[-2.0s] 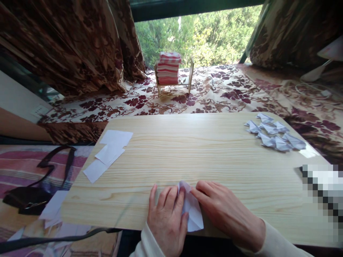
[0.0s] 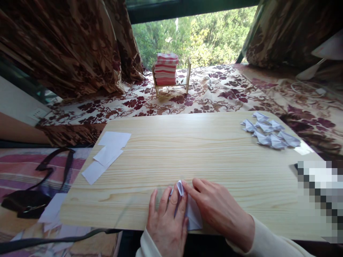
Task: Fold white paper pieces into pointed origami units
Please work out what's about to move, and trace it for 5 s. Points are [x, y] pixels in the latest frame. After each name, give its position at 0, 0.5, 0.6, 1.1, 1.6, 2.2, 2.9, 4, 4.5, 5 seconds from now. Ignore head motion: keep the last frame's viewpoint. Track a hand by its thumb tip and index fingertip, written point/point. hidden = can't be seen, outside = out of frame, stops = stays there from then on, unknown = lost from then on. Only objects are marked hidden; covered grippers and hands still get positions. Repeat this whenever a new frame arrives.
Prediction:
left hand: [190, 214]/[187, 194] [190, 215]/[188, 193] [188, 214]/[187, 195] [191, 215]/[188, 193] [189, 216]/[187, 194] [192, 214]/[188, 192] [192, 215]/[188, 193] [193, 215]/[189, 194] [171, 206]/[179, 192] [182, 197]/[186, 184]
right hand: [192, 198]/[182, 186] [195, 187]/[175, 180] [187, 188]/[174, 186] [186, 181]/[182, 185] [184, 187]/[188, 191] [182, 187]/[188, 189] [201, 201]/[190, 194] [208, 205]/[198, 199] [199, 201]/[187, 190] [198, 200]/[192, 197]

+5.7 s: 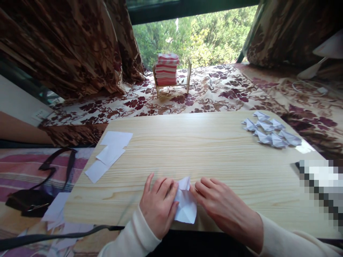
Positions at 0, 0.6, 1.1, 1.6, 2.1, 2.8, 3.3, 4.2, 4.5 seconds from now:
partly folded white paper: [185, 202] [190, 202] [190, 202] [191, 203] [190, 203] [191, 202] [193, 202] stops
left hand: [179, 200]/[182, 185] [190, 212]/[190, 191] [191, 210]/[189, 189] [191, 209]/[189, 190] [188, 210]/[188, 193] [189, 209]/[188, 195] [193, 208]/[192, 190] [194, 211]/[192, 192] [194, 216]/[190, 195]
right hand: [199, 200]/[192, 194] [198, 193]/[191, 193] [200, 195]/[188, 190] [192, 193]/[183, 188] [190, 194]/[184, 191] [195, 192]/[184, 187] [194, 194]/[187, 189] [195, 195]/[187, 189] [194, 200]/[185, 191]

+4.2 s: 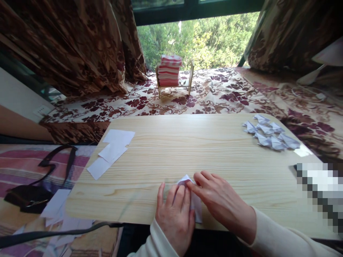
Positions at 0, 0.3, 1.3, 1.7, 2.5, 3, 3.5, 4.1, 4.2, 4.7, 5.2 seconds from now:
left hand: [196, 209]/[193, 190] [195, 213]/[192, 193] [198, 220]/[196, 200] [198, 220]/[196, 198] [198, 220]/[197, 198] [198, 220]/[196, 198] [199, 221]/[197, 198] [193, 208]/[195, 193] [185, 193]/[189, 182] [185, 189]/[188, 180] [188, 191]/[188, 183]
right hand: [197, 194]/[189, 187] [196, 198]/[187, 189] [208, 185]/[189, 175] [198, 183]/[188, 182] [195, 188]/[186, 181] [197, 185]/[187, 180] [194, 189]/[185, 182] [198, 195]/[189, 183] [197, 194]/[189, 183] [198, 191]/[190, 180] [207, 196]/[195, 185]

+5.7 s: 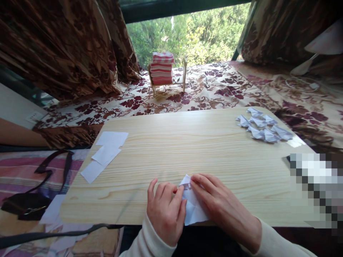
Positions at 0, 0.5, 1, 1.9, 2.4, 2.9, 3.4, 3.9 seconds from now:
partly folded white paper: [192, 203] [195, 203] [197, 204] [198, 201] [194, 201] [195, 202] [198, 201] [199, 201]
left hand: [182, 198]/[186, 190] [181, 200]/[184, 186] [185, 200]/[189, 192] [191, 197]/[194, 185] [190, 196]/[191, 186] [190, 206]/[195, 191] [198, 210]/[197, 190] [199, 210]/[198, 192]
right hand: [199, 194]/[188, 184] [208, 195]/[196, 181] [205, 199]/[194, 189] [207, 193]/[196, 184] [208, 193]/[197, 186] [209, 198]/[193, 185] [215, 194]/[197, 184] [198, 180]/[195, 179]

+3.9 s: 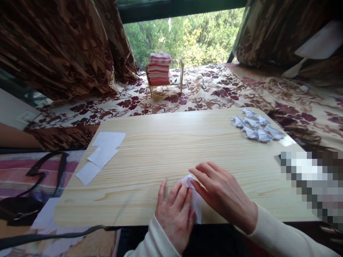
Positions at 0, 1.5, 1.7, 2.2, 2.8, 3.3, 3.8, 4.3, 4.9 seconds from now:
partly folded white paper: [196, 200] [195, 201] [196, 201] [195, 201] [195, 202] [198, 205] [196, 191] [188, 185] [184, 185]
left hand: [196, 209]/[195, 191] [197, 209]/[194, 189] [198, 210]/[194, 188] [193, 210]/[194, 187] [195, 211]/[194, 189] [192, 208]/[195, 194] [178, 204]/[187, 190] [173, 209]/[184, 199] [180, 218]/[185, 204]
right hand: [195, 179]/[192, 178] [193, 186]/[191, 185] [194, 188]/[188, 183] [195, 192]/[189, 185] [201, 197]/[191, 184] [200, 195]/[192, 186] [216, 192]/[197, 181] [195, 208]/[187, 199] [192, 214]/[184, 204]

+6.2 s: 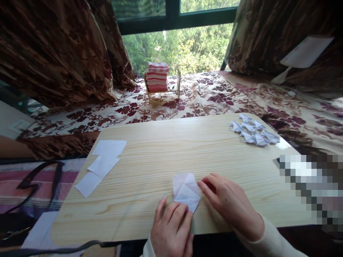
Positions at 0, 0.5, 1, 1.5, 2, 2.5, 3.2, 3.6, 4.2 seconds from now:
partly folded white paper: [186, 191] [186, 194] [187, 197] [189, 199] [191, 201] [192, 204] [194, 207] stops
left hand: [193, 231]/[195, 215] [191, 234]/[195, 216] [176, 189]/[176, 191] [181, 196]/[184, 192] [183, 198]/[186, 195] [185, 201]/[187, 194] [187, 210]/[189, 198] [190, 216]/[193, 202] [191, 219]/[194, 205]
right hand: [200, 183]/[204, 190] [194, 190]/[197, 196] [194, 190]/[194, 195] [195, 190]/[194, 195] [196, 193]/[192, 197] [200, 200]/[194, 202] [204, 205]/[190, 199] [205, 200]/[193, 201] [209, 203]/[199, 204]

